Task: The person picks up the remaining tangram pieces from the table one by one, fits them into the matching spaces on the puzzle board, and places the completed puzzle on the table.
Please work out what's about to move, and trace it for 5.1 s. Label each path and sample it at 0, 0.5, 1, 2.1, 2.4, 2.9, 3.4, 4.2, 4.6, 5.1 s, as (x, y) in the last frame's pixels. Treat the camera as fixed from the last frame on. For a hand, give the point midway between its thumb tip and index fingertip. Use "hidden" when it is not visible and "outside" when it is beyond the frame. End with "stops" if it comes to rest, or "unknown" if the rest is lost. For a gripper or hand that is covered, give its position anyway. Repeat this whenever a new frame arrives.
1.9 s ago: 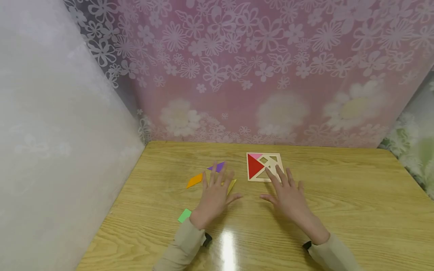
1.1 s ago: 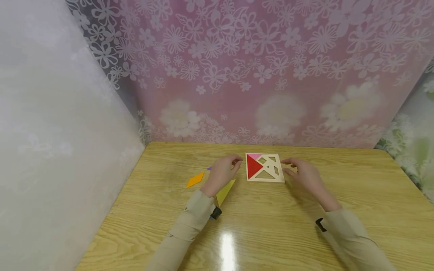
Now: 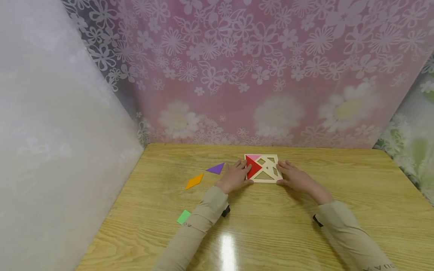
wooden tangram puzzle board: (263, 169) (262, 170) (261, 173) (260, 180) (259, 181) (258, 185) (256, 188) (255, 193) (254, 195) (253, 198)
right hand: (280, 173) (280, 175) (279, 179) (277, 186) (277, 188) (277, 192) (276, 194) (275, 199) (274, 202) (274, 205)

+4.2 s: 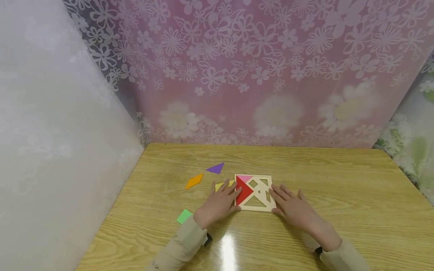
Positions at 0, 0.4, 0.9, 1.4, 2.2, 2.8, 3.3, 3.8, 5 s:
large yellow triangle piece: (221, 187) (221, 187) (221, 187) (221, 187) (221, 187) (223, 189) (222, 189) (218, 186) (244, 187)
left hand: (246, 198) (245, 200) (243, 203) (243, 203) (221, 187) (223, 196) (223, 191) (219, 180) (245, 181)

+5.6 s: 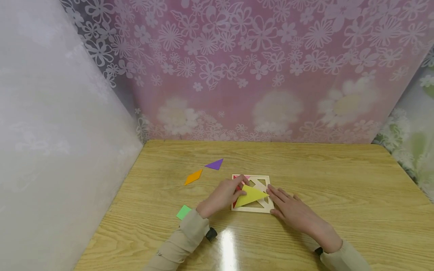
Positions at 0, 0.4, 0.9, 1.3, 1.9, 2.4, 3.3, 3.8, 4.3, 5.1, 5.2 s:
orange parallelogram piece: (193, 177) (193, 177) (193, 177) (193, 177) (193, 177) (193, 177) (196, 175) (197, 174) (197, 175) (199, 173) (202, 173)
left hand: (252, 189) (255, 192) (258, 196) (257, 196) (256, 199) (250, 186) (208, 166) (202, 174) (202, 176) (207, 164) (209, 164)

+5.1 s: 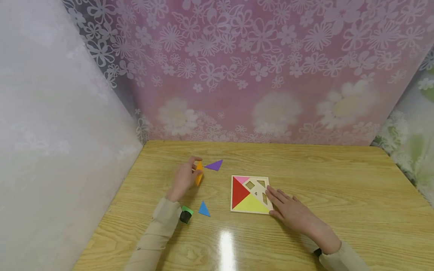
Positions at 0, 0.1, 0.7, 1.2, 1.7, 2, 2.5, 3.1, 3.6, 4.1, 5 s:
orange parallelogram piece: (199, 173) (201, 173) (213, 173) (235, 178) (252, 185) (259, 187) (263, 193) (264, 198) stops
left hand: (207, 165) (208, 165) (219, 163) (239, 168) (254, 175) (260, 178) (264, 184) (265, 189) (267, 190) (266, 191) (227, 176)

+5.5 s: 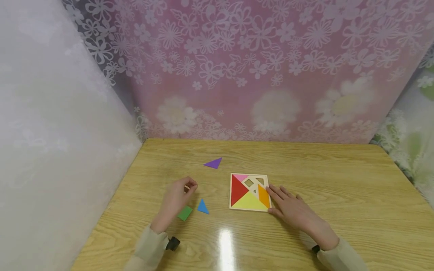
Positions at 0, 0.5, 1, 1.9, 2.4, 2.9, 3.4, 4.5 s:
green square piece: (184, 213) (184, 213) (184, 211) (183, 202) (190, 194) (202, 190) (209, 189) (231, 176)
left hand: (202, 187) (192, 202) (190, 211) (189, 205) (194, 192) (203, 188) (211, 185) (235, 170)

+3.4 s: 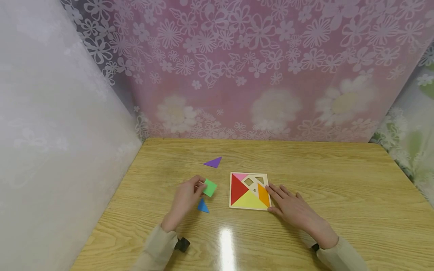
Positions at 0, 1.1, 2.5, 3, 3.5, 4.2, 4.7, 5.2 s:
green square piece: (209, 188) (230, 175) (247, 178) (250, 181) stops
left hand: (211, 184) (234, 169) (253, 173) (254, 176) (255, 177) (257, 182) (254, 171) (240, 165)

